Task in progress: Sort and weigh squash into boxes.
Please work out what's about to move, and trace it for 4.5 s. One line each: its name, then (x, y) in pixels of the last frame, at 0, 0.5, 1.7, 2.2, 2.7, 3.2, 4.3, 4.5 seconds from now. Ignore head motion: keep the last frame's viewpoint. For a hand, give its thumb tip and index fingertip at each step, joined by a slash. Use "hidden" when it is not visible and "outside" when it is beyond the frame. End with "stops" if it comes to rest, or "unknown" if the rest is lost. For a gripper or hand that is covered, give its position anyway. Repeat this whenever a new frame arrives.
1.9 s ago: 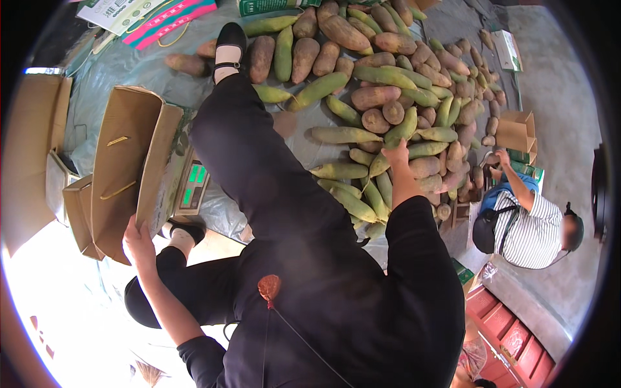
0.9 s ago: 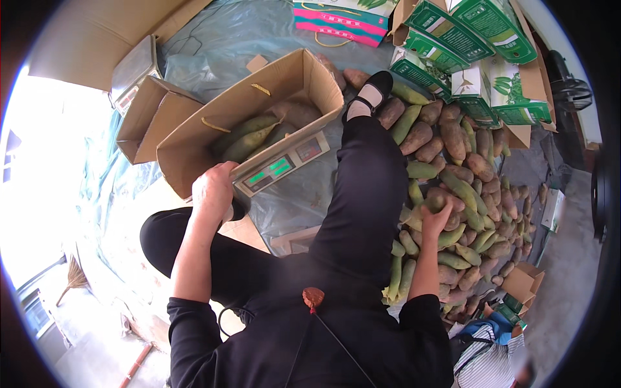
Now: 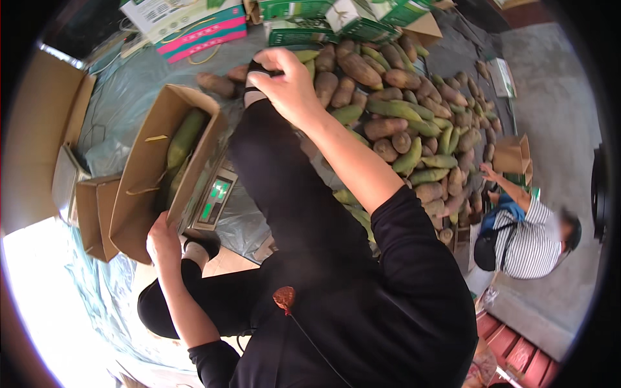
long green squash: (344, 115) (344, 115) (335, 137) (346, 132) (299, 42) (195, 149) stops
right hand: (253, 79)/(262, 58) (355, 184)/(358, 182) (350, 144)/(363, 137) (354, 138)/(365, 125) (347, 39)/(357, 18) (234, 67)/(239, 47) (363, 172)/(358, 156) (362, 175)/(361, 157)

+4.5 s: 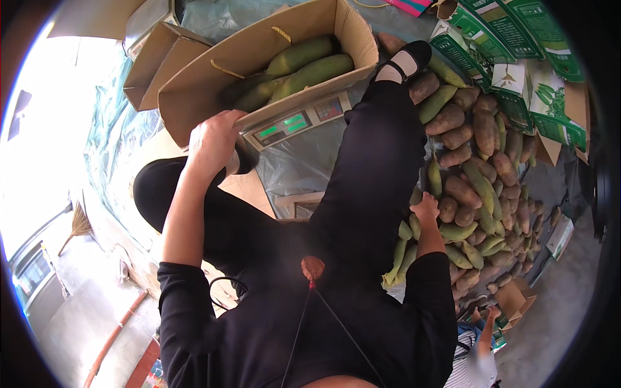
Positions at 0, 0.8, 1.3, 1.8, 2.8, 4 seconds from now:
cardboard produce box with yellow handles: (267, 73) (261, 76) (255, 85) (261, 87) (269, 84) (269, 84)
dull green squash: (417, 197) (432, 49) (223, 75) (252, 83) stops
light green squash: (405, 230) hidden hidden hidden (391, 219) (396, 221)
left hand: (237, 125)/(244, 116) (235, 130)/(234, 113) (229, 139)/(228, 120) (226, 131)/(223, 110) (210, 113)/(211, 97) (193, 98)/(198, 82)
right hand: (414, 209)/(425, 194) (446, 84)/(454, 40) (247, 69)/(227, 53) (441, 97)/(450, 78) (379, 221)/(387, 217) (414, 225)/(415, 221)

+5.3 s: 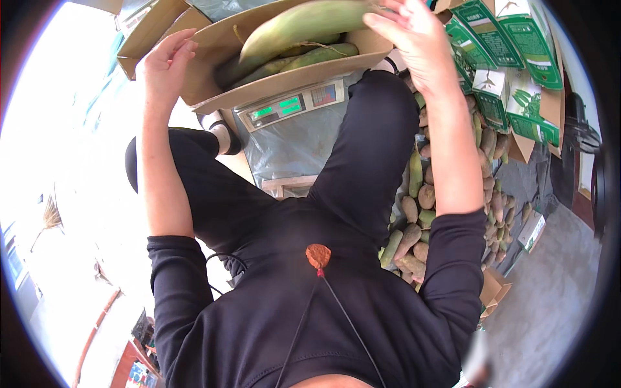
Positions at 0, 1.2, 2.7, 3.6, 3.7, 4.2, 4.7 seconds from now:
cardboard produce box with yellow handles: (286, 56) (286, 56) (286, 56) (277, 46) (277, 48) (280, 46) (285, 46)
light green squash: (306, 26) (272, 66) stops
left hand: (188, 43)/(193, 31) (180, 53)/(182, 42) (156, 61)/(146, 54) (179, 84)/(175, 91) (181, 87)/(175, 96) (192, 77)/(181, 95) (198, 68)/(191, 90)
right hand: (371, 11)/outside (363, 191)/(367, 179) (414, 106)/(413, 104) (367, 39)/(383, 38) (365, 40)/(381, 40) (370, 47)/(385, 46) (381, 34)/(394, 38)

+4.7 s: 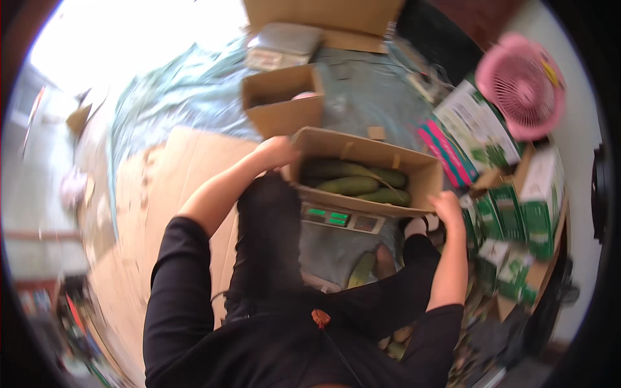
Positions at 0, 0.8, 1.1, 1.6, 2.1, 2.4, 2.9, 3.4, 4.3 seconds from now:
cardboard produce box with yellow handles: (364, 177) (251, 142) (189, 198) (188, 266) (173, 271) (176, 273) (174, 285) (163, 295) hidden
left hand: (297, 152)/(282, 165) (186, 159)/(182, 165) (146, 229)/(144, 226) (151, 292)/(147, 294) (223, 200)/(218, 192) (225, 240)/(220, 232) (228, 286)/(225, 282) (236, 264)/(236, 258) (324, 185)/(332, 175)
right hand: (429, 198)/(436, 202) (319, 124)/(336, 126) (229, 161)/(236, 161) (198, 198)/(207, 195) (376, 154)/(376, 157) (411, 191)/(409, 193) (407, 193)/(406, 193) (394, 194)/(393, 191) (480, 210)/(479, 205)

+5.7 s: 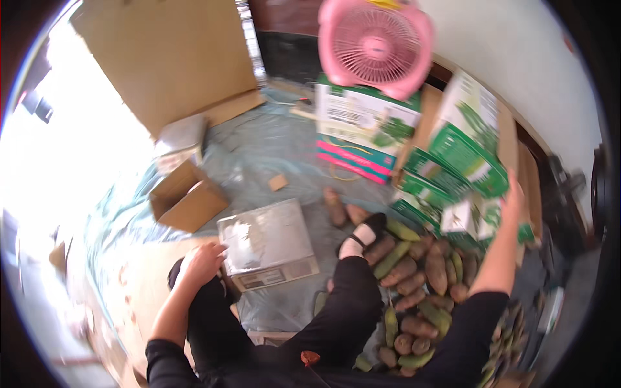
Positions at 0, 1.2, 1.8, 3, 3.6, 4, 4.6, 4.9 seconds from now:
cardboard produce box with yellow handles: (475, 136) (435, 194) (243, 214) (258, 222) (264, 223) (271, 226) (275, 223) (276, 228)
green squash: hidden hidden hidden hidden hidden hidden (231, 233) (260, 248)
left hand: (223, 258)/(226, 249) (203, 267)/(205, 256) (191, 257)/(181, 236) (223, 258)/(228, 252) (229, 265)/(238, 258) (240, 269)/(246, 263) (247, 266)/(251, 264) (250, 267)/(253, 266)
right hand: (513, 173)/(508, 173) (481, 272)/(491, 246) (274, 251)/(273, 246) (404, 368)/(411, 359) (396, 371)/(403, 361) (382, 310)/(391, 294) (247, 236)/(234, 213) (271, 251)/(266, 240)

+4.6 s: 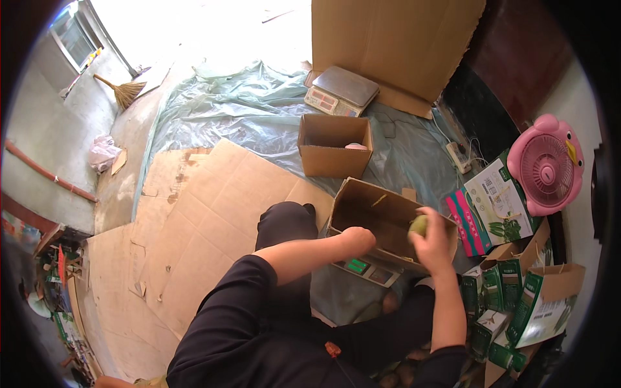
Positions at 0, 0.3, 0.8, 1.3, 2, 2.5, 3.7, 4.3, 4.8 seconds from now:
green and white produce box: (548, 306) (548, 306) (492, 314) (473, 314) (465, 316) (462, 313) hidden hidden (526, 289)
green squash: (418, 229) (378, 239) (396, 246) (396, 246) hidden hidden hidden hidden hidden
right hand: (414, 236)/(422, 212) (382, 247)/(381, 235) (477, 266)/(479, 259) (438, 304)/(443, 302) (439, 353)/(448, 359) (418, 345)/(414, 339) (501, 322)/(501, 319) (378, 380)/(382, 380) outside

